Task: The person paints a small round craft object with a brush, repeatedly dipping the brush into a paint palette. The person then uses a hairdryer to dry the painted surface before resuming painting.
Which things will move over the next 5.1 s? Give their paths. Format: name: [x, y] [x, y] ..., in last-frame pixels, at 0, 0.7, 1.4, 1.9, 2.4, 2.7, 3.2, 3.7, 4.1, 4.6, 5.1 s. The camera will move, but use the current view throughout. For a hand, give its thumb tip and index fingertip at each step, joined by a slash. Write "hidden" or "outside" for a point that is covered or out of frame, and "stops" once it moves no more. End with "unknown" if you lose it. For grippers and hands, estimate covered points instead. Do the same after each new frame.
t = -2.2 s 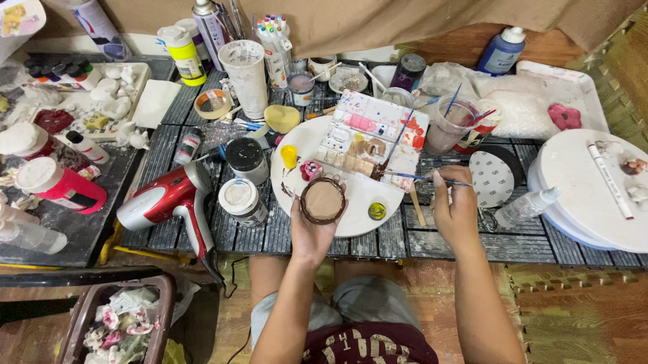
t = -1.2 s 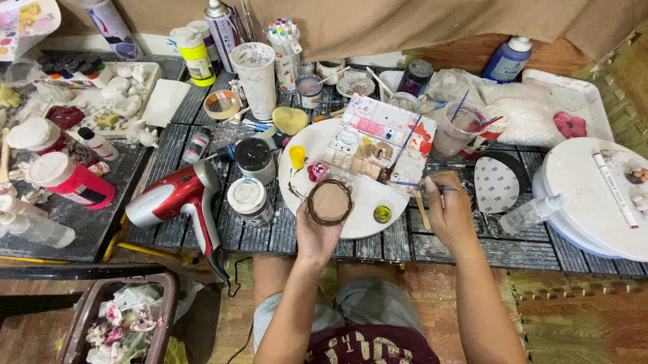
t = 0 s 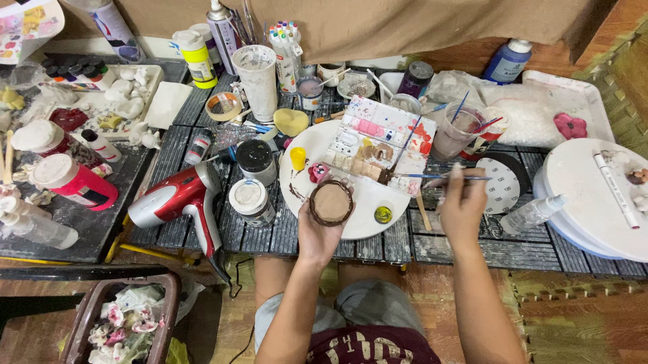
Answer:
round tan craft piece with brown rim: [331, 203] [331, 204] [330, 204] [338, 219] [352, 233] stops
thin blue paintbrush: [441, 177] [448, 183] [445, 214] [449, 213] [454, 238] [440, 240] [431, 238] [431, 241] [424, 240] [428, 245] [433, 237]
left hand: [308, 200]/[329, 183] [308, 199]/[327, 184] [308, 199]/[329, 182] [309, 211]/[334, 188] [321, 224]/[355, 209] [322, 225]/[354, 208] [322, 225]/[355, 208] [319, 223]/[352, 207] [318, 223]/[351, 207] [317, 225]/[351, 208] [318, 220]/[358, 207]
right hand: [452, 171]/[452, 177] [465, 179]/[464, 185] [441, 212]/[440, 213] [478, 219]/[468, 218] [458, 241]/[465, 236] [440, 239]/[444, 236] [437, 242]/[442, 238] [434, 243]/[439, 240] [426, 243]/[431, 240] [427, 246]/[432, 243] [437, 240]/[447, 236]

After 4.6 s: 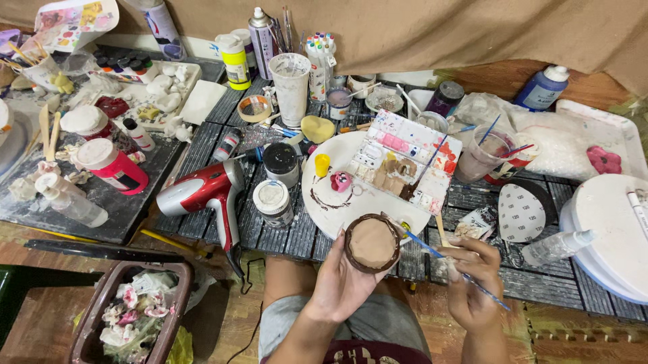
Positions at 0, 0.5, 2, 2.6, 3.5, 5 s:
round tan craft piece with brown rim: [373, 243] [372, 244] [382, 260] [379, 214] [374, 234] [370, 234]
thin blue paintbrush: [452, 265] [458, 258] [460, 246] [483, 252] [452, 263] [449, 265]
left hand: [341, 232]/[376, 219] [342, 227]/[383, 219] [354, 232]/[391, 240] [352, 219]/[375, 195] [352, 246]/[357, 209] [353, 253]/[352, 208]
right hand: [450, 266]/[456, 264] [462, 262]/[473, 258] [470, 251]/[478, 251] [504, 264]/[501, 268] [454, 263]/[466, 266] [450, 266]/[461, 268]

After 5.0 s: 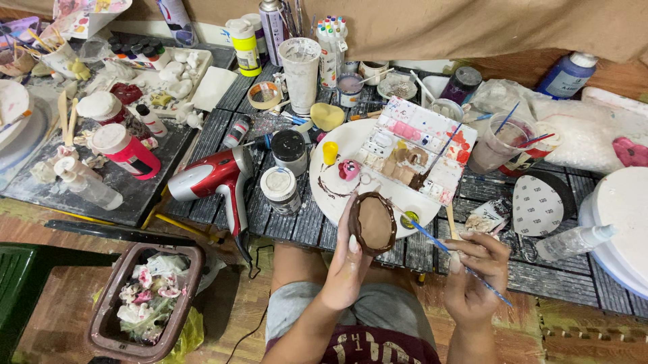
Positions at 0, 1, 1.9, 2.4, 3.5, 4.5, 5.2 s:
thin blue paintbrush: [454, 256] [452, 257] [472, 234] [472, 236] [473, 268] [457, 278] [456, 283]
left hand: [354, 240]/[355, 196] [357, 242]/[354, 196] [351, 244]/[354, 200] [351, 244]/[355, 199] [355, 246]/[354, 201] [339, 237]/[351, 193] [337, 237]/[354, 192]
right hand: [455, 257]/[465, 259] [456, 260]/[470, 263] [484, 230]/[495, 233] [482, 235]/[496, 235] [480, 262]/[499, 267] [461, 274]/[477, 277] [461, 276]/[465, 282]

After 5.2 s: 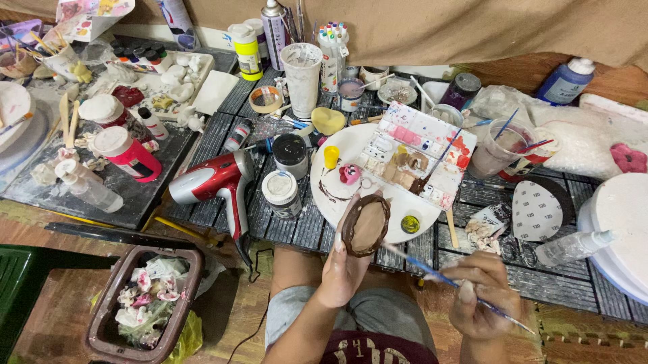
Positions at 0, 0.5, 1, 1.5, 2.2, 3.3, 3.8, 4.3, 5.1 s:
round tan craft piece with brown rim: [366, 224] [376, 224] [367, 216] [371, 220] [370, 220] [367, 220] [371, 218] [378, 233] [380, 234]
thin blue paintbrush: [460, 289] [517, 282] [458, 299] [442, 295] [439, 295] [445, 292] [506, 253] [483, 231] [462, 219]
left hand: [341, 242]/[357, 198] [339, 209]/[379, 196] [329, 211]/[372, 184] [337, 244]/[376, 200] [337, 246]/[375, 199] [332, 236]/[368, 193] [334, 209]/[376, 197] [345, 211]/[389, 203] [352, 210]/[400, 218]
right hand: [465, 282]/[468, 289] [538, 286]/[539, 290] [464, 298]/[487, 300] [445, 295]/[467, 298] [447, 290]/[464, 295] [447, 288]/[468, 294] [525, 260]/[536, 268] [490, 229]/[504, 232] [461, 214]/[469, 215]

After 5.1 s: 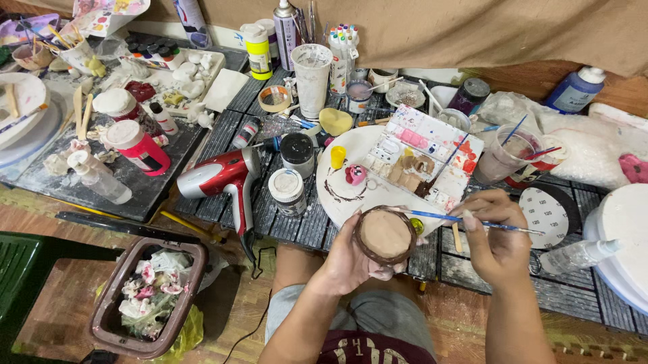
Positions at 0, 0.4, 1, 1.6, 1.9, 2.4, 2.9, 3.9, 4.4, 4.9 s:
round tan craft piece with brown rim: [385, 235] [384, 238] [387, 237] [387, 237] [387, 233] [388, 230] [361, 219] [356, 216] [357, 216] [353, 222]
thin blue paintbrush: [468, 221] [457, 224] [451, 237] [460, 238] [467, 238] [456, 239] [520, 225] [473, 206] [490, 218] [514, 224]
left hand: [358, 210]/[405, 220] [356, 213]/[400, 223] [359, 210]/[404, 225] [359, 211]/[405, 222] [358, 210]/[403, 218] [358, 211]/[401, 216] [331, 210]/[370, 208] [329, 209]/[366, 206] [330, 210]/[367, 207] [325, 207]/[368, 207]
right hand: [467, 217]/[475, 218] [455, 223]/[464, 222] [447, 233]/[458, 231] [455, 231]/[465, 232] [463, 230]/[475, 233] [454, 232]/[466, 235] [530, 219]/[535, 229] [477, 202]/[479, 207] [497, 206]/[497, 213] [516, 217]/[521, 213]

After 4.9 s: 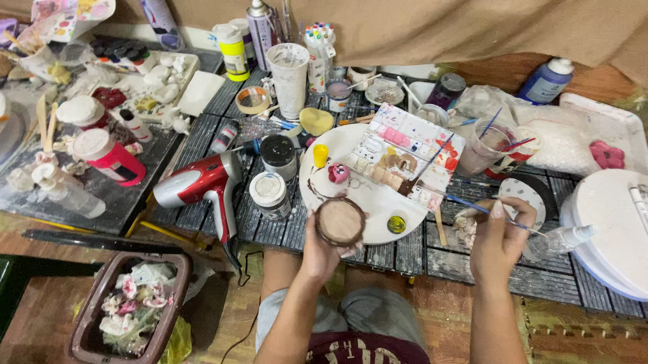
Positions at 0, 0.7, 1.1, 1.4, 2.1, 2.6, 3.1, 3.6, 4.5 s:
round tan craft piece with brown rim: [340, 221] [364, 230] [366, 231] stops
thin blue paintbrush: [496, 215] [425, 229] [436, 229] [441, 234] [442, 236] [443, 239] [449, 238] [442, 245] [437, 248]
left hand: [310, 208]/[354, 206] [331, 215]/[372, 210] [334, 215]/[380, 218] [333, 217]/[374, 211] [335, 216]/[377, 211] [335, 217]/[378, 213] [334, 219]/[369, 205] [333, 219]/[377, 215] [335, 218]/[369, 202]
right hand: [498, 208]/[502, 204] [434, 230]/[437, 231] [438, 226]/[444, 227] [444, 230]/[449, 231] [442, 231]/[448, 234] [442, 234]/[448, 234] [452, 236]/[460, 235] [439, 249]/[442, 248] [435, 250]/[450, 254]

